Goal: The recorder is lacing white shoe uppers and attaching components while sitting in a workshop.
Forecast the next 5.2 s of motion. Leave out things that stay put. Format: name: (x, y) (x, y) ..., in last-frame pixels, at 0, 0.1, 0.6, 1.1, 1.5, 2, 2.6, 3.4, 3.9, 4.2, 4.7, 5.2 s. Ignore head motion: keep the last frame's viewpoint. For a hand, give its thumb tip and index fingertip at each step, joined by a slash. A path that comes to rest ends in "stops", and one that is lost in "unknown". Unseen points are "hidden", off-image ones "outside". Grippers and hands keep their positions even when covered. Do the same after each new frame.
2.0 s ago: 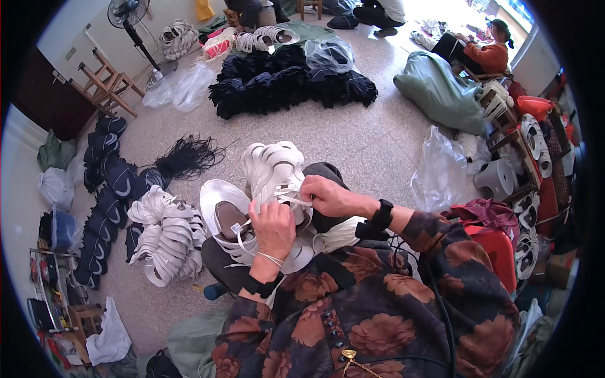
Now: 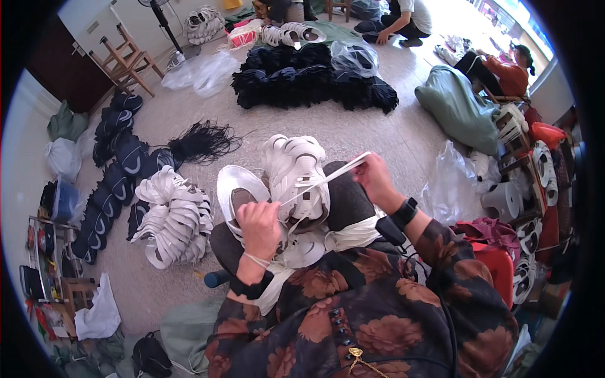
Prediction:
white shoelace: (320, 181) (325, 179) (316, 183) (312, 183) (325, 177) (323, 175) (330, 195) (311, 192) (321, 177) (324, 182) (311, 196) (333, 186)
left hand: (272, 210)/(274, 204) (280, 202)/(283, 197) (286, 192)/(284, 190) (287, 192)/(287, 191) (295, 204)/(290, 191) (282, 196)/(284, 191) (284, 199)/(282, 188) (292, 194)/(286, 188) (313, 208)/(310, 200) (304, 201)/(307, 192) (293, 220)/(295, 209) (294, 216)/(296, 214)
right hand: (361, 155)/(352, 157) (376, 152)/(368, 153) (372, 162)/(373, 154) (318, 204)/(311, 199) (308, 200)/(307, 196) (292, 199)/(296, 192) (420, 203)/(423, 204) (332, 199)/(340, 203) (357, 155)/(352, 164) (356, 160)/(352, 159) (320, 192)/(318, 193) (469, 143)/(465, 140)

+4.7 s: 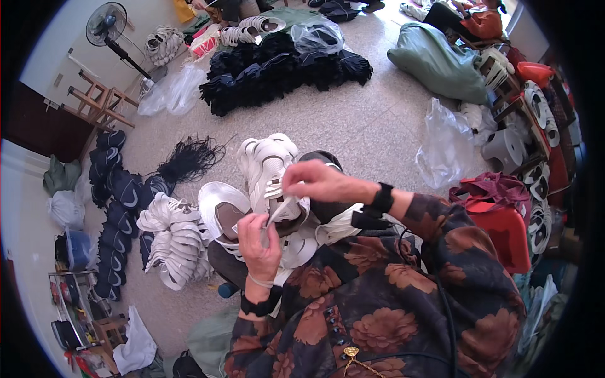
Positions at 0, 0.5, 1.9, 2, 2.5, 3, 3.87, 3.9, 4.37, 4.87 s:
white shoelace: (282, 200) (313, 179) (281, 191) (280, 191) (277, 189) (159, 251) (277, 193) (277, 193) (227, 222) (281, 193)
left hand: (272, 226)/(269, 217) (277, 219)/(280, 216) (290, 209)/(292, 202) (291, 210)/(291, 201) (294, 210)/(294, 201) (287, 207)/(290, 202) (282, 199)/(286, 195) stops
right hand: (289, 195)/(288, 196) (448, 101)/(443, 98) (294, 195)/(292, 190) (293, 196)/(290, 192) (284, 200)/(286, 195) (36, 152)/(42, 178) (277, 194)/(291, 199) (277, 194)/(290, 198) (166, 244)/(175, 246) (280, 185)/(283, 179)

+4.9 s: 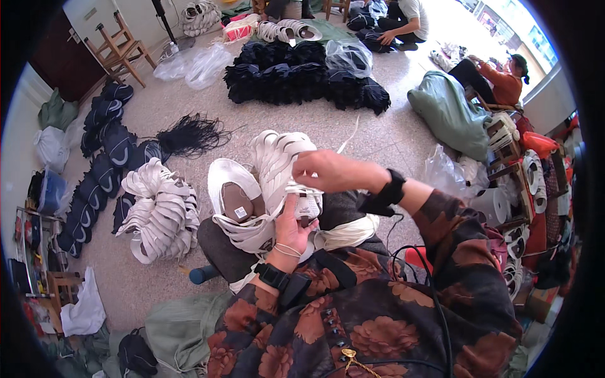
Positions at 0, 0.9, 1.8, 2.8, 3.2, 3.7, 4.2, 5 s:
white shoelace: (301, 187) (278, 197) (286, 193) (306, 193) (297, 187) (285, 193) (282, 194) (299, 192)
right hand: (303, 178)/(306, 175) (280, 185)/(287, 186) (305, 193)/(307, 192) (353, 195)/(353, 199) (305, 172)/(306, 171) (297, 189)/(297, 184) (298, 192)/(298, 189) (324, 192)/(331, 196)

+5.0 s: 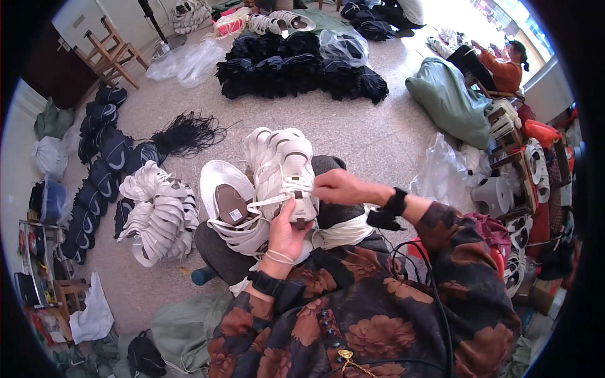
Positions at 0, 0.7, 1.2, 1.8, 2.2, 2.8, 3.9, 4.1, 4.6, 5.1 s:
white shoelace: (293, 192) (297, 190) (311, 185) (307, 191) (297, 190) stops
left hand: (289, 199)/(295, 197) (282, 203)/(279, 191) (286, 207)/(284, 200) (302, 206)/(304, 199) (304, 204)/(305, 198) (304, 205)/(304, 196) (279, 239)/(279, 240) (287, 229)/(287, 229) (285, 184)/(291, 184) (279, 191)/(283, 194)
right hand: (320, 192)/(326, 195) (321, 192)/(326, 194) (384, 151)/(387, 174) (402, 141)/(399, 141) (318, 196)/(317, 199) (315, 195)/(317, 194) (318, 190)/(320, 181) (318, 182)/(319, 176) (313, 189)/(315, 185) (310, 206)/(316, 194)

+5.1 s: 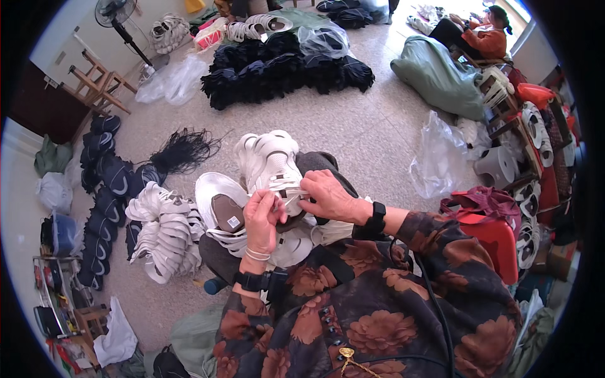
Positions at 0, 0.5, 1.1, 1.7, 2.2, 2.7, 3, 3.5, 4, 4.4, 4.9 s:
white shoelace: (288, 189) (284, 203) (281, 190) (271, 204) (287, 182) (292, 180) (287, 181) (288, 182) (284, 182) (283, 183) (301, 198)
left hand: (268, 193)/(272, 196) (248, 271)/(243, 275) (263, 206)/(264, 194) (259, 214)/(262, 201) (255, 209)/(260, 204) (252, 202)/(251, 203) (261, 198)/(262, 199) (264, 199)/(263, 198) (270, 206)/(263, 195) (266, 206)/(263, 201) (267, 205)/(258, 196)
right hand: (304, 203)/(307, 191) (304, 201)/(308, 192) (302, 196)/(296, 180) (275, 200)/(273, 192) (320, 138)/(313, 140) (338, 139)/(333, 139) (322, 158)/(317, 154) (282, 203)/(276, 205) (276, 198)/(275, 201) (281, 202)/(284, 207) (376, 191)/(377, 194)

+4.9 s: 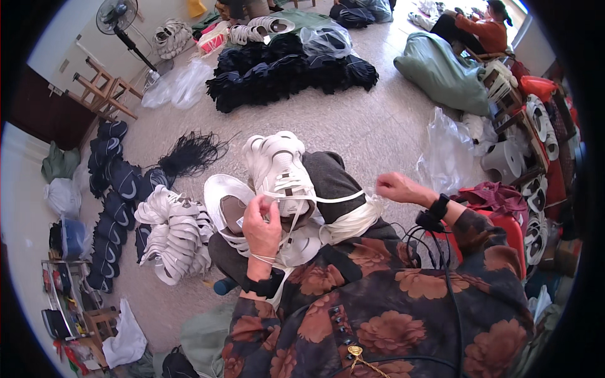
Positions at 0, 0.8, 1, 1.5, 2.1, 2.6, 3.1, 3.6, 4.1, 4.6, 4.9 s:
white shoelace: (307, 198) (304, 210) (306, 210) (304, 193) (298, 192) (295, 190) (292, 190) (289, 188) (292, 188) (287, 198) (288, 194)
left hand: (274, 205)/(266, 197) (304, 203)/(299, 197) (302, 203)/(299, 197) (298, 213)/(294, 208) (305, 212)/(305, 206) (306, 205)/(305, 200) (303, 203)/(303, 199) (304, 203)/(302, 197) (307, 201)/(306, 199) (287, 234)/(286, 235) (279, 206)/(274, 208)
right hand: (382, 190)/(383, 192) (346, 249)/(351, 254) (347, 243)/(351, 249) (353, 178)/(355, 179) (334, 180)/(326, 178) (321, 194)/(320, 192) (319, 200)/(320, 195) (312, 200)/(316, 197) (316, 209)/(315, 197) (305, 201)/(305, 195) (304, 208)/(305, 207)

